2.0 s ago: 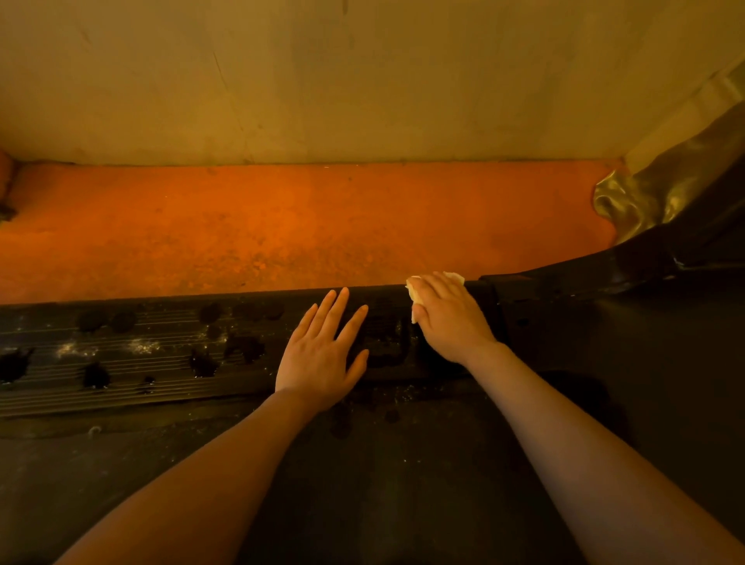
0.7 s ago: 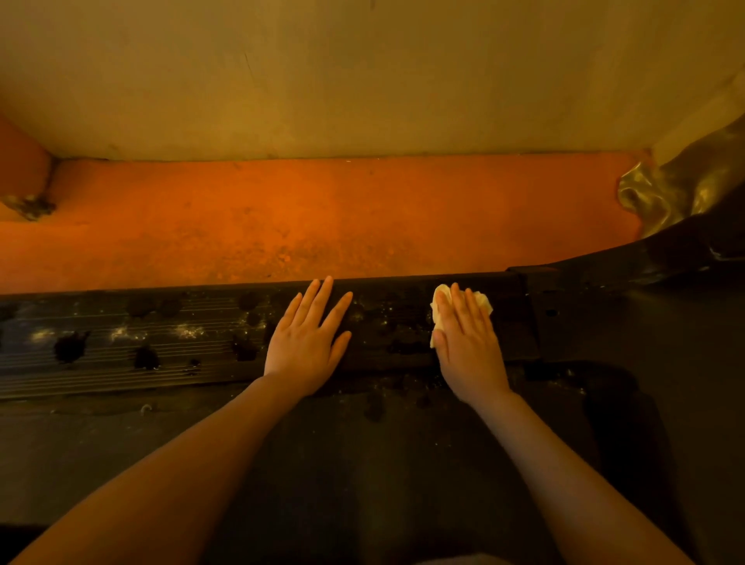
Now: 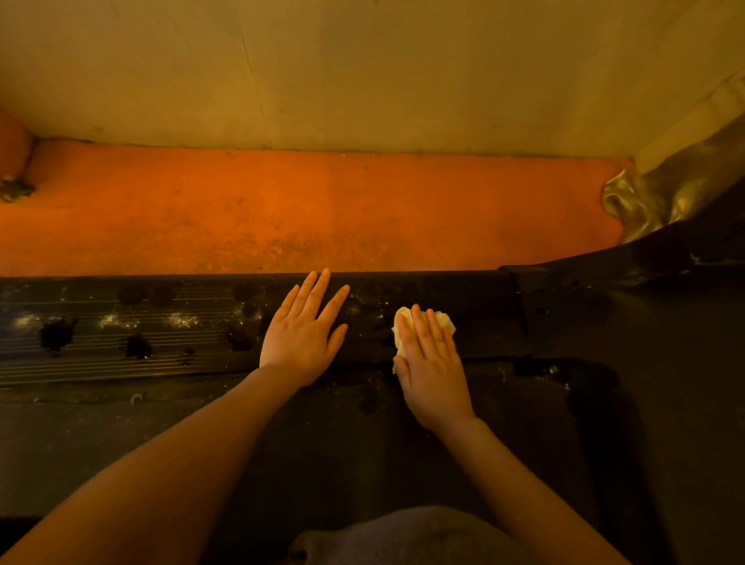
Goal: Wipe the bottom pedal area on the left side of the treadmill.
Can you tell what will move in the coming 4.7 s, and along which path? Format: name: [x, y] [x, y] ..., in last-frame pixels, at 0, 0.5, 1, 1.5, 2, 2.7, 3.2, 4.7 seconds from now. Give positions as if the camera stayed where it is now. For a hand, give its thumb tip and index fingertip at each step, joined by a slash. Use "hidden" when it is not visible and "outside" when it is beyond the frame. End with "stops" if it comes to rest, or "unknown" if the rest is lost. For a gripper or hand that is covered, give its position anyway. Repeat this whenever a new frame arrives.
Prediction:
white cleaning wipe: [423, 330] [434, 305] [423, 291] [409, 307] [405, 328] [389, 295] [393, 295] [366, 328]
left hand: [345, 321]/[342, 280] [346, 321]/[343, 280] [347, 321]/[344, 280] [347, 321]/[345, 279] [346, 321]/[343, 279] [346, 320]/[342, 280] [364, 309]/[401, 273] [360, 366]/[371, 322]
right hand: [397, 354]/[405, 309] [412, 321]/[421, 283] [401, 307]/[408, 270] [385, 325]/[393, 285] [380, 350]/[386, 306] [416, 317]/[430, 284] [433, 319]/[445, 287] [434, 320]/[447, 286]

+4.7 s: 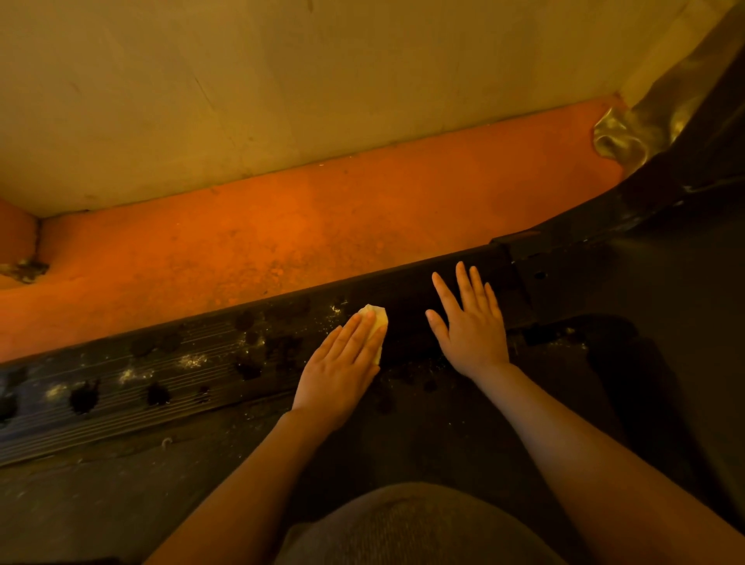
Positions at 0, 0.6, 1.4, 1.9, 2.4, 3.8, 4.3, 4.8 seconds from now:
white cleaning wipe: [368, 331] [360, 327] [372, 289] [346, 299] [353, 324] [332, 315] [324, 300] [317, 304]
left hand: [370, 369]/[372, 324] [372, 351]/[365, 312] [377, 306]/[384, 263] [351, 317]/[352, 276] [365, 349]/[356, 313] [346, 338]/[337, 296] [335, 324]/[329, 280] [321, 325]/[334, 281]
right hand: [431, 309]/[440, 272] [428, 311]/[433, 277] [428, 308]/[433, 281] [414, 322]/[412, 284] [383, 316]/[376, 280] [397, 330]/[395, 286] [354, 336]/[373, 290] [354, 327]/[377, 295]

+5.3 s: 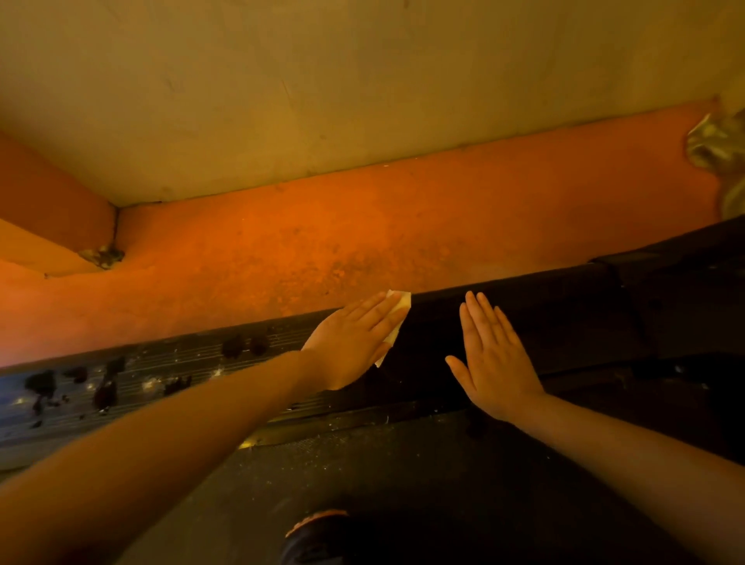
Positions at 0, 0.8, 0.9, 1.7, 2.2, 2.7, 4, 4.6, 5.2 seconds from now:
white cleaning wipe: [388, 320] [390, 346] [395, 358] [388, 366] [370, 359] [356, 353] [374, 321] [365, 365] [373, 364]
left hand: [391, 338]/[402, 300] [397, 375]/[396, 332] [398, 389]/[400, 345] [390, 401]/[394, 356] [374, 392]/[374, 346] [363, 386]/[359, 341] [379, 340]/[387, 294] [376, 401]/[372, 352] [379, 398]/[377, 350]
right hand: [448, 343]/[468, 309] [448, 351]/[466, 307] [449, 351]/[467, 307] [435, 349]/[434, 315] [423, 351]/[421, 316] [398, 354]/[401, 320] stops

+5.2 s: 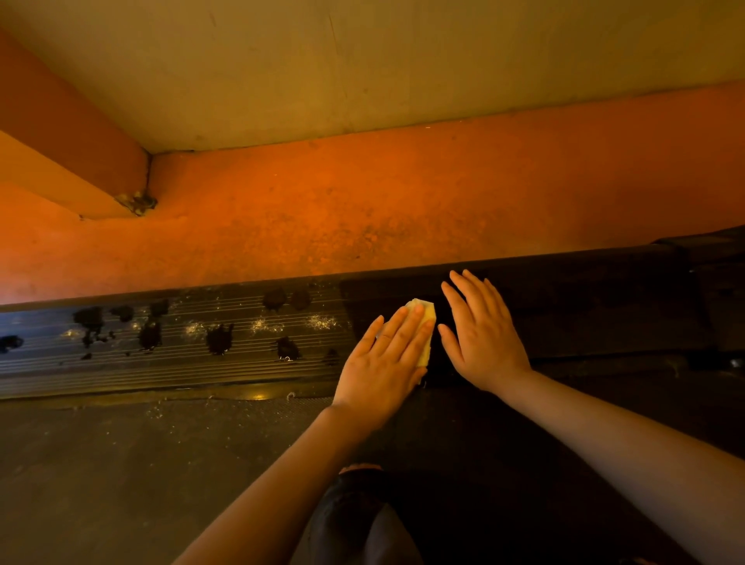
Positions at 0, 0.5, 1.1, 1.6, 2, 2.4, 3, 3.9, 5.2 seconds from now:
white cleaning wipe: [413, 330] [399, 326] [353, 312] [343, 300] [339, 301] [360, 298] [313, 300] [330, 339] [330, 331]
left hand: [417, 363]/[419, 316] [410, 358]/[406, 313] [367, 338]/[357, 294] [359, 322]/[348, 279] [356, 322]/[346, 280] [372, 326]/[371, 279] [328, 323]/[321, 277] [348, 371]/[339, 320] [353, 351]/[344, 307]
right hand: [441, 320]/[446, 287] [441, 321]/[446, 287] [403, 326]/[401, 291] [403, 326]/[402, 291] [403, 325]/[401, 291] [402, 325]/[402, 291] [389, 324]/[388, 292] [413, 326]/[407, 293] [390, 332]/[389, 296]

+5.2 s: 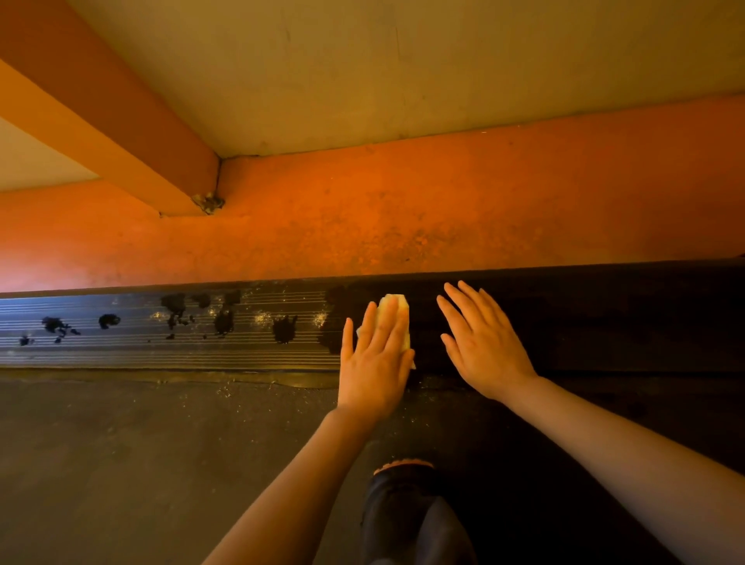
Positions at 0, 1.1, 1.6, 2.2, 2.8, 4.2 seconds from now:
white cleaning wipe: [388, 328] [375, 330] [378, 329] [373, 328] [379, 327] [346, 311]
left hand: [409, 349]/[402, 306] [384, 352]/[383, 316] [386, 347]/[386, 315] [380, 345]/[378, 314] [393, 345]/[384, 306] [364, 324]/[354, 279]
right hand: [444, 334]/[445, 298] [444, 333]/[445, 298] [445, 333]/[445, 298] [446, 334]/[445, 299] [445, 334]/[445, 299] [394, 332]/[399, 294]

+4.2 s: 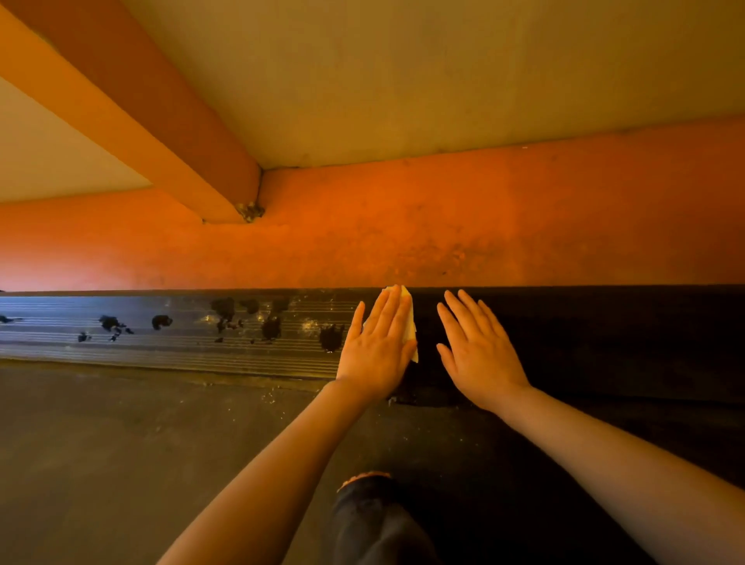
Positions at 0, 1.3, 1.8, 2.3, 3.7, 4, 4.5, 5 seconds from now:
white cleaning wipe: [395, 322] [378, 330] [364, 342] [359, 340] [361, 314] [327, 311] [322, 321] [325, 342]
left hand: [412, 335]/[403, 290] [394, 348]/[391, 306] [381, 359]/[371, 320] [376, 357]/[363, 317] [372, 322]/[370, 287] [341, 315]/[338, 282] [338, 336]/[331, 295] [343, 359]/[334, 319]
right hand: [441, 346]/[446, 306] [426, 346]/[434, 314] [411, 338]/[418, 308] [412, 338]/[417, 307] [390, 339]/[395, 304] [390, 338]/[396, 304] [387, 333]/[396, 304] [391, 340]/[397, 304]

